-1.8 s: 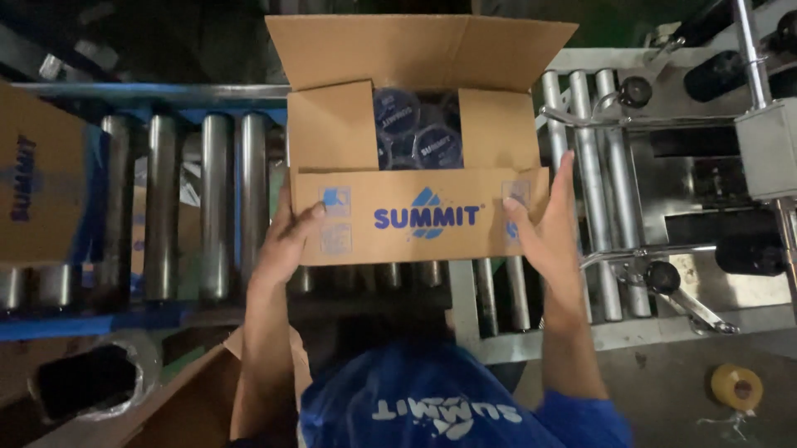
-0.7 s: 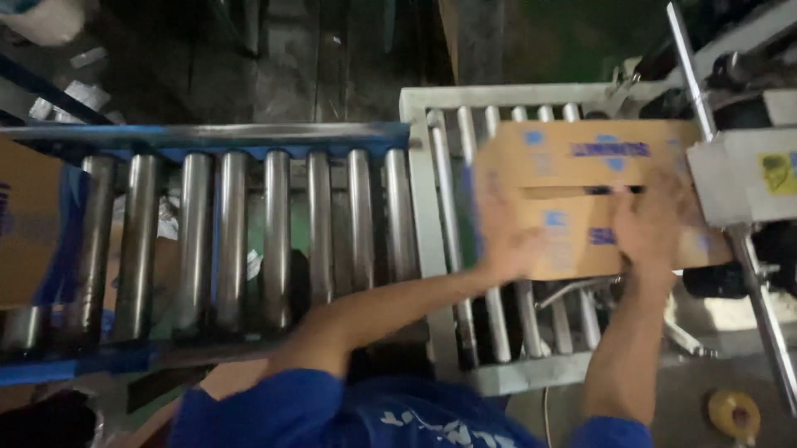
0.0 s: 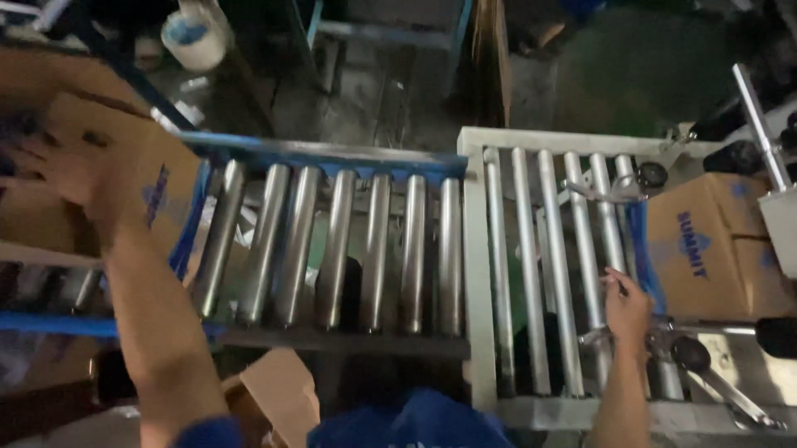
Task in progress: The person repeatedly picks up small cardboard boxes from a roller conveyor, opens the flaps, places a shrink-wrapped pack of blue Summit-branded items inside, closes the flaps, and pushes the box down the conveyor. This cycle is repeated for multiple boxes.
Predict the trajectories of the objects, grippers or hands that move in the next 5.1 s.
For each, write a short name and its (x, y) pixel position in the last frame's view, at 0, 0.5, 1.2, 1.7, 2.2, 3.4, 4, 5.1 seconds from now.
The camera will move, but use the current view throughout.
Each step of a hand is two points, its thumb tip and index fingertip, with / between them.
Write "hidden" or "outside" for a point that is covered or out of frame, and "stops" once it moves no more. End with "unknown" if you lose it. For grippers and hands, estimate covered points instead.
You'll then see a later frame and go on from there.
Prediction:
Summit cardboard box: (93, 180) (156, 189) (385, 198) (520, 197) (510, 198) (690, 244) (716, 264) hidden
Summit cardboard box: hidden hidden (273, 153) (273, 153) (273, 153) (273, 153) (398, 202) (545, 185)
left hand: (102, 122)/(41, 116) (314, 209)/(290, 181) (249, 275)/(258, 255) (406, 270)/(413, 251) (410, 239)/(402, 217) (584, 286)/(578, 268) (310, 291)/(320, 278) (421, 256)/(398, 220)
right hand: (615, 276)/(609, 268) (482, 230)/(483, 215) (446, 311)/(443, 306) (605, 301)/(583, 298) (529, 179)/(588, 128) (513, 243)/(510, 235) (482, 282)/(485, 277) (585, 248)/(626, 213)

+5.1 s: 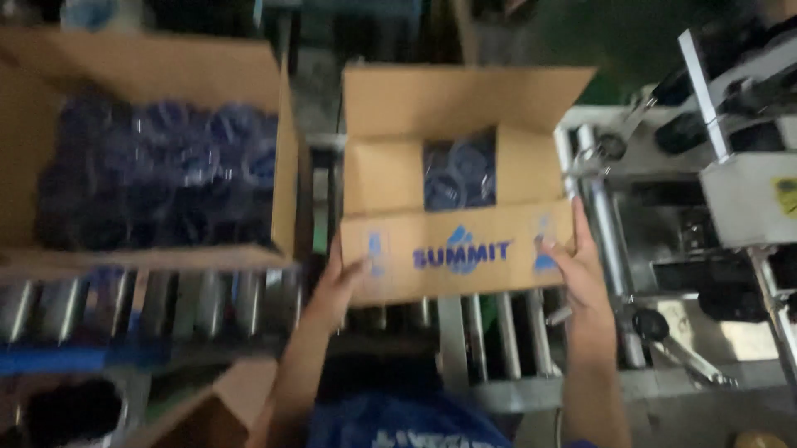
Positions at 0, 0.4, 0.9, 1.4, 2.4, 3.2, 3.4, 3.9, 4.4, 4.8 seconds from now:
Summit cardboard box: (458, 199) (435, 183) (596, 210) (590, 237) (636, 231) (581, 315) hidden hidden hidden hidden
Summit cardboard box: (143, 162) (143, 162) (143, 162) (143, 162) (143, 162) (67, 255) (192, 228) (271, 224) (331, 205) (385, 198)
left hand: (369, 257)/(345, 218) (371, 227)/(350, 179) (548, 232)/(525, 189) (375, 286)/(378, 272) (311, 326)/(316, 318) (165, 326)/(155, 313) (77, 260)/(59, 249) (58, 228)/(41, 213) (260, 282)/(250, 245) (316, 235)/(279, 191)
right hand: (539, 234)/(579, 194) (457, 151)/(465, 126) (617, 211)/(639, 185) (489, 193)/(492, 215) (520, 221)/(530, 230) (210, 335)/(206, 330) (290, 313)/(288, 305) (388, 310)/(384, 286) (440, 308)/(442, 294) (465, 230)/(527, 192)

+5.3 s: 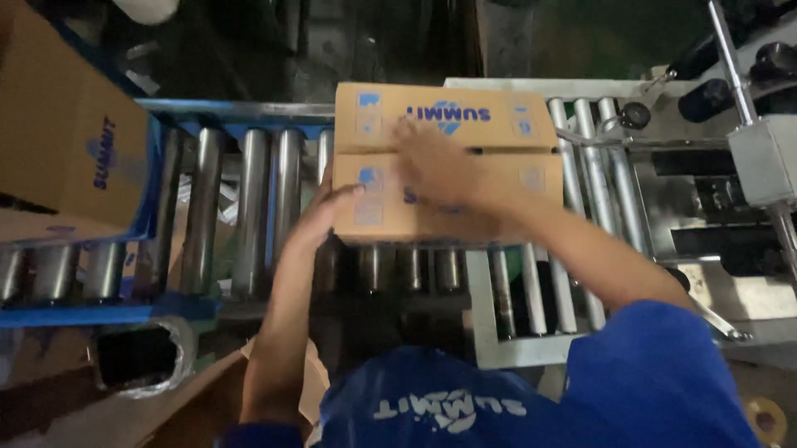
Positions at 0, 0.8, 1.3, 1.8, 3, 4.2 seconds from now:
Summit cardboard box: (446, 162) (545, 188) (676, 187) (704, 190) hidden hidden
Summit cardboard box: (68, 143) (68, 143) (68, 143) (345, 153) (504, 126) (666, 171)
left hand: (361, 195)/(355, 162) (481, 218)/(440, 171) (591, 244)/(573, 215) (388, 270)/(398, 260) (416, 178)/(393, 144) (576, 205)/(568, 171)
right hand: (394, 177)/(394, 139) (550, 182)/(571, 147) (563, 175)/(573, 149) (432, 249)/(440, 170) (559, 149)/(608, 102) (492, 207)/(480, 190)

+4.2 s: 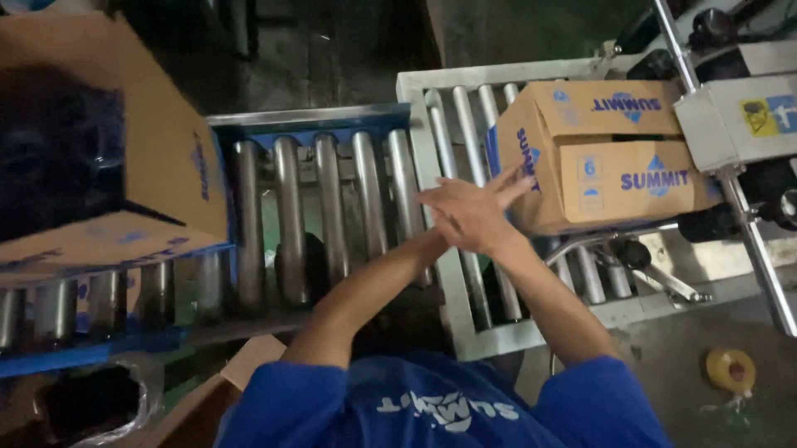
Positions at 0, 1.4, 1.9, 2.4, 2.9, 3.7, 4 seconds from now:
Summit cardboard box: (604, 156) (602, 207) (602, 207) (602, 207) hidden hidden hidden
Summit cardboard box: (100, 162) (100, 162) outside (7, 266) (333, 171) (383, 188) (394, 185)
left hand: (532, 190)/(522, 156) (332, 296)/(342, 270) (253, 303)/(246, 297) (236, 309)/(228, 303) (252, 237)/(256, 198) (306, 210)/(277, 163) (311, 202)/(288, 155)
right hand: (444, 206)/(430, 190) (478, 192)/(477, 187) (164, 257)/(140, 199) (206, 308)/(199, 300) (446, 231)/(451, 212) (342, 126)/(351, 106) (366, 166)/(368, 128)

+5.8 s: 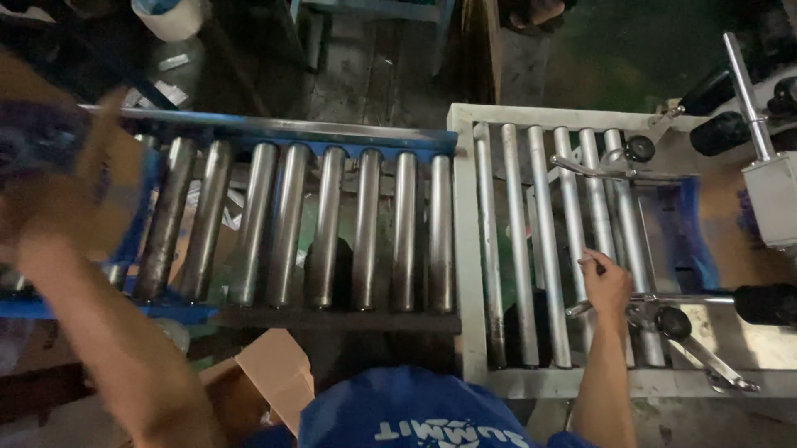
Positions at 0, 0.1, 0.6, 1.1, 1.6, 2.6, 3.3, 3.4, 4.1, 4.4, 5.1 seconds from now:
Summit cardboard box: (62, 174) (72, 186) (184, 197) (260, 194) (397, 186) (657, 203) (703, 229) (703, 229) (703, 229) hidden hidden
Summit cardboard box: hidden hidden hidden (259, 172) (259, 172) (259, 172) (259, 172) (254, 173) (358, 194) (427, 174) (422, 178)
left hand: (99, 191)/(97, 216) (127, 208)/(127, 230) (384, 356)/(392, 350) (169, 264)/(177, 250) (304, 259)/(311, 229) (598, 225)/(555, 193) (327, 300)/(329, 285) (302, 308)/(305, 296) (292, 288)/(229, 247) (353, 221)/(326, 183) (356, 207)/(345, 170)
right hand: (589, 260)/(584, 252) (582, 251)/(579, 242) (290, 290)/(280, 252) (359, 296)/(364, 255) (482, 268)/(480, 271) (644, 217)/(663, 199) (457, 223)/(468, 174) (397, 247)/(401, 209) (434, 304)/(442, 301) (499, 232)/(550, 220) (455, 96)/(479, 75)

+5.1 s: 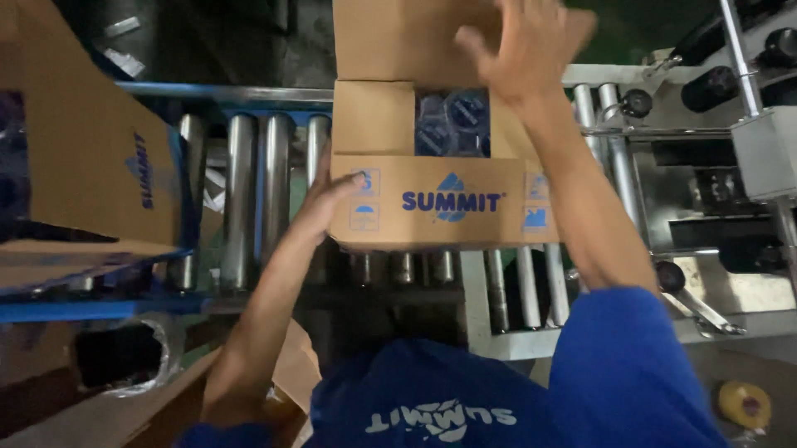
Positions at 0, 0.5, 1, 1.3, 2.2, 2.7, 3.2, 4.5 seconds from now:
Summit cardboard box: (448, 149) (666, 114) (695, 172) (727, 231) (727, 231) hidden hidden hidden
Summit cardboard box: (81, 162) (81, 162) (81, 162) (81, 162) outside (238, 191) (414, 155) (587, 164)
left hand: (362, 183)/(344, 141) (528, 163)/(477, 127) (562, 198)/(559, 179) (321, 262)/(320, 251) (236, 280)/(235, 273) (231, 302)/(203, 303) (298, 221)/(325, 206) (515, 190)/(479, 152)
right hand: (466, 51)/(493, 25) (625, 165)/(649, 131) (527, 203)/(530, 184) (518, 173)/(519, 161) (112, 293)/(125, 270) (403, 270)/(387, 255) (524, 265)/(497, 249) (601, 168)/(630, 136)

